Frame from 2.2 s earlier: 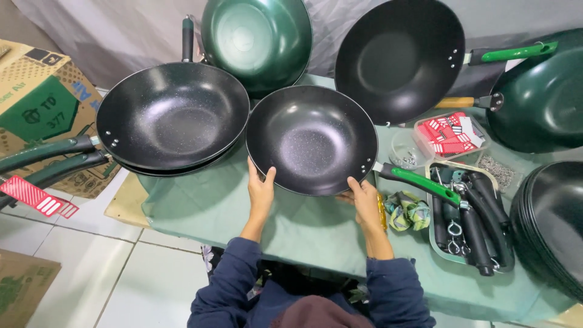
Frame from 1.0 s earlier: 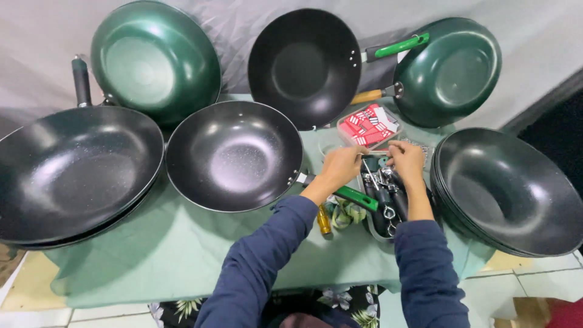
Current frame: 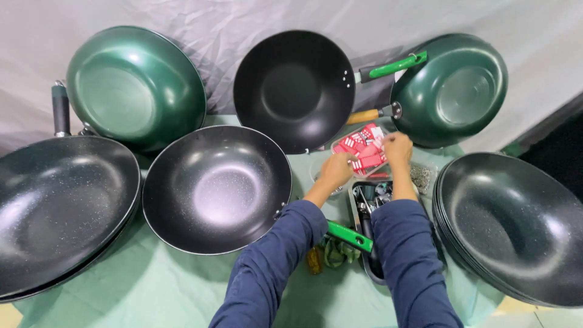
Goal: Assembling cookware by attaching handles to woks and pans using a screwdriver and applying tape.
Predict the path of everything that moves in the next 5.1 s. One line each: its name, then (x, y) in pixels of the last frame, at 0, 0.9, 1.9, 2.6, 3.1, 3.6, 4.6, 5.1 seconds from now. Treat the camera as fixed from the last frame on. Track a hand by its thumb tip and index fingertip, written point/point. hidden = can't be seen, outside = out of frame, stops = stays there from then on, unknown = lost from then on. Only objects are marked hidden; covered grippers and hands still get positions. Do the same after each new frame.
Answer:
red and white hang tag: (357, 162) (355, 165) (345, 176) (306, 222) (277, 258) (292, 272) (289, 285) (287, 277)
small metal ball chain: hidden hidden hidden (373, 190) (303, 257) (299, 257) (308, 270) (312, 268)
left hand: (351, 163)/(358, 160) (359, 162)/(357, 157) (350, 173)/(350, 169) (311, 226)/(305, 213) (278, 262)/(259, 243) (284, 278)/(292, 266) (298, 284)/(295, 276) (297, 276)/(294, 272)
right hand: (387, 139)/(384, 140) (409, 162)/(411, 166) (424, 156)/(423, 160) (383, 179)/(381, 178) (309, 258)/(308, 253) (299, 261)/(300, 257) (312, 263)/(310, 254) (306, 268)/(301, 258)

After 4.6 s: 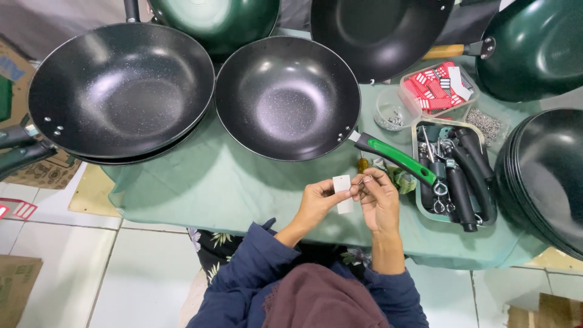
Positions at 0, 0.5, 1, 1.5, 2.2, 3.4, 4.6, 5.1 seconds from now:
red and white hang tag: (343, 193) (340, 187) (341, 187) (341, 185) (348, 185) (354, 189) (376, 186) (378, 185)
small metal ball chain: (361, 185) (367, 183) (349, 185) (349, 184) hidden (356, 185) (390, 184) (380, 182)
left hand: (354, 193)/(350, 186) (351, 187)/(347, 184) (347, 187)/(344, 174) (345, 187)/(342, 171) (349, 191)/(354, 171) (350, 184)/(354, 181) (371, 184)/(369, 185) (374, 185)/(370, 184)
right hand: (367, 179)/(366, 171) (360, 182)/(357, 173) (349, 187)/(348, 182) (350, 183)/(351, 180) (354, 180)/(355, 178) (360, 186)/(359, 184) (399, 188)/(403, 180) (381, 186)/(384, 176)

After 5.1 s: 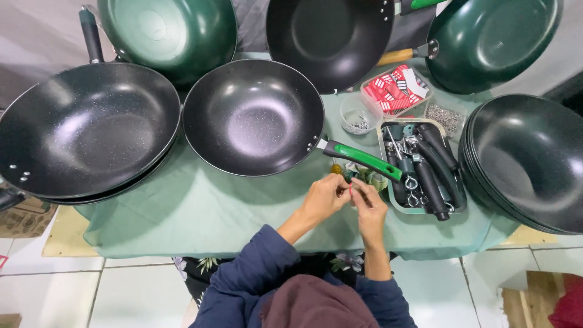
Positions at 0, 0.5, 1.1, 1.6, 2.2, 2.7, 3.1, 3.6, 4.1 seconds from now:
red and white hang tag: (351, 190) (351, 213) (348, 215) (342, 218) (358, 190) (365, 187) (371, 184) (377, 181) hidden
small metal ball chain: (352, 186) (351, 195) (350, 198) (348, 202) (348, 187) hidden hidden hidden hidden
left hand: (347, 190)/(343, 190) (350, 200)/(346, 199) (348, 203)/(346, 201) (346, 204)/(346, 202) (345, 193)/(343, 190) (372, 194)/(368, 188) (370, 190)/(367, 184) (369, 190)/(367, 185) (376, 195)/(378, 189)
right hand: (354, 190)/(354, 180) (354, 193)/(351, 194) (356, 200)/(352, 197) (352, 201)/(350, 200) (369, 192)/(368, 187) (385, 179)/(388, 182) (385, 180)/(387, 178) (383, 182)/(393, 172) (388, 191)/(392, 183)

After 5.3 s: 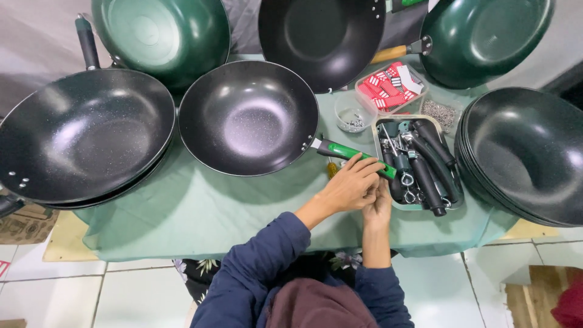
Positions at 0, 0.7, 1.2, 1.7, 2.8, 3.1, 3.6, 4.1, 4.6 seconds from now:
left hand: (372, 190)/(372, 185) (374, 191)/(372, 185) (371, 193)/(370, 189) (370, 192)/(368, 190) (364, 186)/(364, 185) (365, 181)/(363, 178) (366, 182)/(368, 173) (368, 183)/(362, 165) (366, 182)/(358, 164)
right hand: (380, 176)/(380, 172) (382, 179)/(381, 178) (382, 183)/(388, 174) (382, 193)/(398, 177) (371, 170)/(376, 170) (371, 172)/(374, 172) (375, 181)/(374, 182) (370, 183)/(373, 182) (370, 183)/(372, 179)

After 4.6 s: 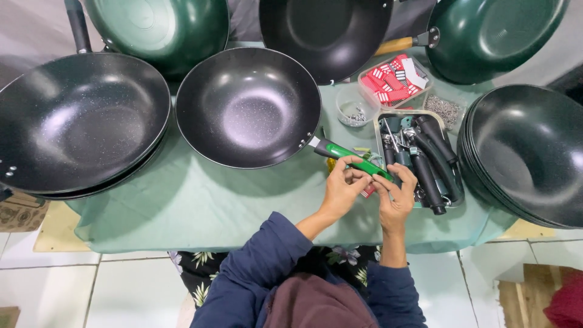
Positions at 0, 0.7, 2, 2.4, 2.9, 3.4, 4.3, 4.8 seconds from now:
left hand: (369, 179)/(362, 160) (370, 181)/(369, 163) (369, 179)/(374, 164) (368, 181)/(366, 157) (368, 183)/(365, 155) (368, 182)/(369, 155) (368, 179)/(374, 161) (367, 176)/(371, 157)

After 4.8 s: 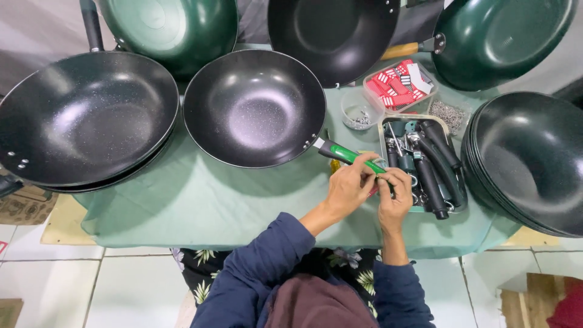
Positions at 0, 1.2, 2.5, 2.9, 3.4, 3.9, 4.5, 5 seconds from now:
red and white hang tag: (373, 190) (361, 205) stops
green patterned cloth: hidden (364, 167) (390, 158) (374, 158) (333, 155) (333, 155) (369, 175) (371, 167)
yellow-handled screwdriver: (335, 166) (335, 166) (366, 183) (363, 196) stops
left hand: (373, 176)/(376, 157) (255, 159)/(265, 173) (373, 195)/(369, 176) (293, 155)/(303, 162) (285, 167)/(289, 162) stops
right hand: (382, 177)/(381, 176) (341, 173)/(351, 164) (395, 170)/(408, 152) (362, 161)/(367, 145) (323, 163)/(324, 139) (325, 162)/(326, 138) (375, 183)/(385, 156) (383, 151)/(382, 140)

